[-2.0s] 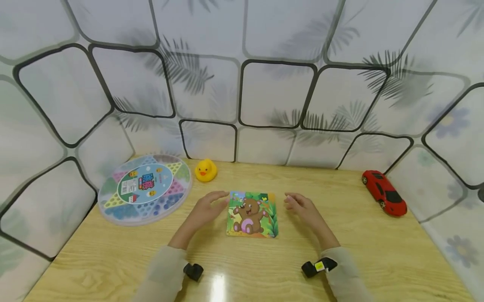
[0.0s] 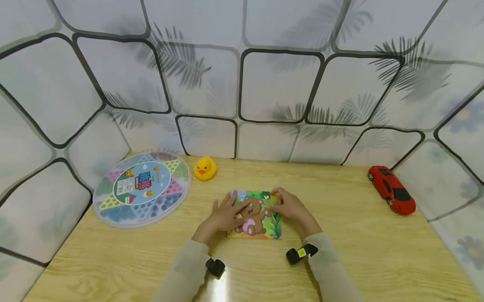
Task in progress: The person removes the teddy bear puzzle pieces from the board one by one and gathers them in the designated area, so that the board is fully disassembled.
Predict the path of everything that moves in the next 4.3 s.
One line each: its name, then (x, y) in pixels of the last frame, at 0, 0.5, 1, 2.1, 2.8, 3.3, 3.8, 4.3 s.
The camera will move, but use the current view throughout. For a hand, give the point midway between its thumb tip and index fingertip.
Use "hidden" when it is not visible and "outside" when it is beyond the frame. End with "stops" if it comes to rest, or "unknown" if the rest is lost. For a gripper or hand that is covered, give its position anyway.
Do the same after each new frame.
green corner puzzle piece with yellow butterfly: (267, 199) (267, 199) (268, 199) (267, 199) (282, 190) (290, 183) stops
right hand: (268, 201) (270, 201) (269, 201) (271, 196) (286, 186) (293, 180) stops

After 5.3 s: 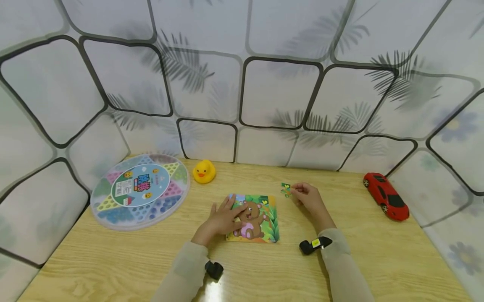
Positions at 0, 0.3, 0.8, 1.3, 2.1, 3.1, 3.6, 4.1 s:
right hand: (291, 189) (286, 192) (274, 197) (262, 203) stops

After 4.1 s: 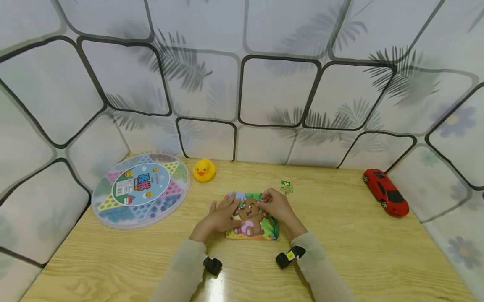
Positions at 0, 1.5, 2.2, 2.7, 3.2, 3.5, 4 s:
green and brown puzzle piece with bear's head top: (253, 200) (272, 195) (304, 189) stops
right hand: (259, 202) (280, 193) (312, 188) stops

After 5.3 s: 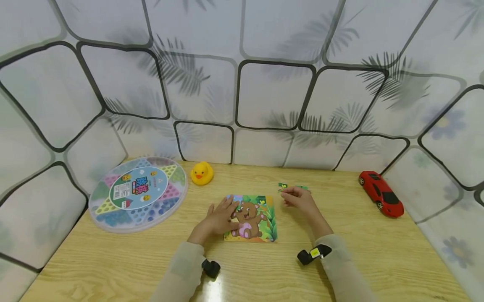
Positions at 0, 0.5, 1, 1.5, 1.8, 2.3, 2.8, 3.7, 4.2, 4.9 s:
right hand: (281, 193) (257, 198) (244, 204) (243, 205) (242, 203) (242, 202) (242, 202) (242, 200) (242, 201) (250, 197)

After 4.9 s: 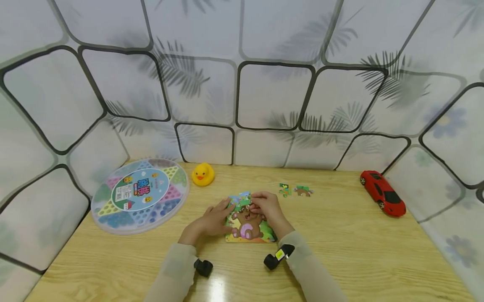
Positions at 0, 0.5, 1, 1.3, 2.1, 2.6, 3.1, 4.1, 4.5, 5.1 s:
blue and green corner puzzle piece: (244, 200) (277, 191) (305, 189) (319, 188) (321, 190) stops
right hand: (251, 197) (281, 189) (311, 188) (323, 187) (326, 190) (327, 190) (325, 192) (288, 203) (276, 209) (268, 214)

